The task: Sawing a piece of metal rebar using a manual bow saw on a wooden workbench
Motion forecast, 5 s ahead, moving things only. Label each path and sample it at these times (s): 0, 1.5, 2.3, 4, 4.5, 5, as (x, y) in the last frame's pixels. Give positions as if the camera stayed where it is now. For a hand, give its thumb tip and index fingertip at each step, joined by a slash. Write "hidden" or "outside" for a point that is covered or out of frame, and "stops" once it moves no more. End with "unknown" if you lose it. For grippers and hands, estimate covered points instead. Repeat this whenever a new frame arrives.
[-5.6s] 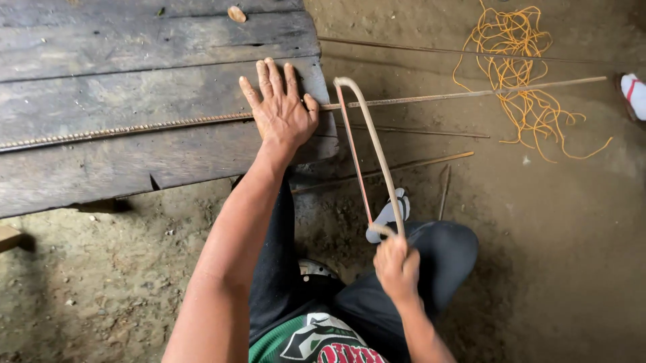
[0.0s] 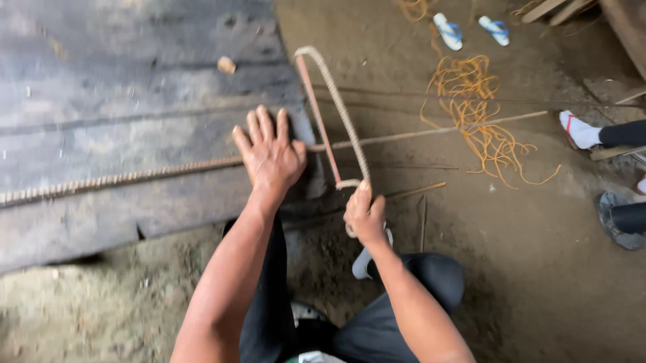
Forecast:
left hand: (295, 142)/(281, 111) (213, 114)/(187, 107) (213, 114)/(186, 108) (202, 117)/(181, 112) stops
right hand: (358, 191)/(358, 191) (355, 195)/(343, 216) (355, 199)/(347, 217) (361, 196)/(355, 184) (346, 198)/(342, 209) (355, 204)/(353, 219)

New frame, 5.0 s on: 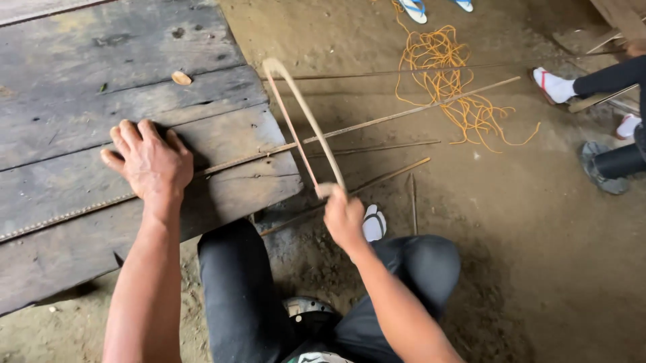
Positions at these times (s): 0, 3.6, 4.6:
bow saw with bent rebar frame: (317, 131) (338, 169) (312, 127)
left hand: (172, 139)/(153, 138) (269, 151)/(248, 119) (269, 150)/(249, 118)
right hand: (337, 199)/(337, 214) (362, 243)/(356, 236) (329, 192)/(320, 206)

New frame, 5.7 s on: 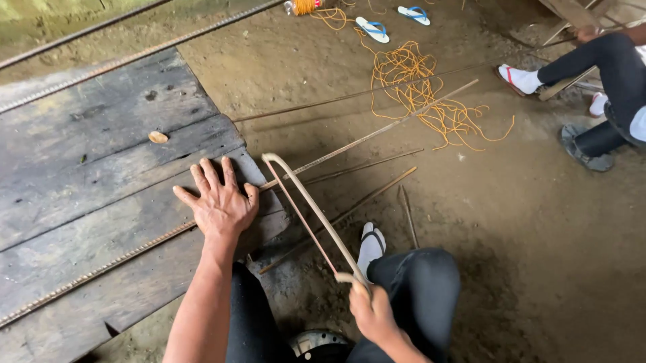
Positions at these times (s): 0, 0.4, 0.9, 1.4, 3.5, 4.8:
bow saw with bent rebar frame: (324, 222) (274, 149) (293, 161) (326, 227) (307, 176) (314, 200)
right hand: (351, 284)/(343, 280) (296, 204)/(292, 216) (313, 219)/(307, 232) (356, 290)/(343, 288) (337, 238)/(346, 261) (336, 261)/(335, 276)

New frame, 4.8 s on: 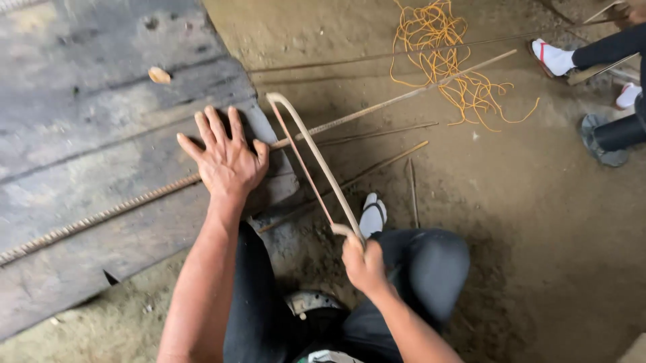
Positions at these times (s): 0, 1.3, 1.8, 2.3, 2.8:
bow saw with bent rebar frame: (324, 167) (336, 192) (328, 182) (289, 103) (298, 107)
right hand: (340, 233)/(337, 247) (354, 254)/(346, 273) (349, 247)/(336, 243) (312, 169)/(308, 188) (319, 174)/(310, 191)

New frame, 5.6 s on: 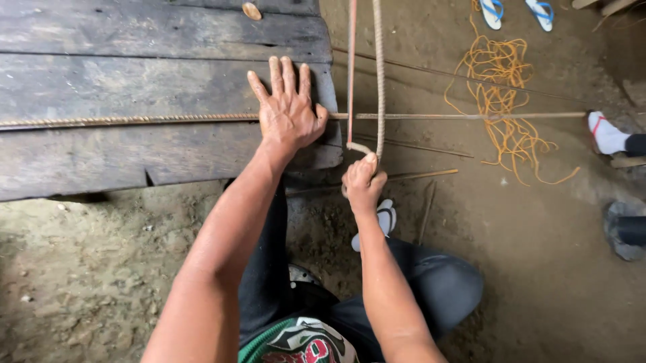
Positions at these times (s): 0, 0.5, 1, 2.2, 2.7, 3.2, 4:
bow saw with bent rebar frame: (381, 76) (380, 81) (385, 183) (378, 126) (372, 61) (376, 80) (371, 56)
right hand: (373, 169)/(370, 159) (371, 160)/(359, 152) (381, 269)/(374, 275) (392, 212)/(385, 206) (374, 127)/(360, 148) (379, 147)/(360, 178) (371, 124)/(354, 148)

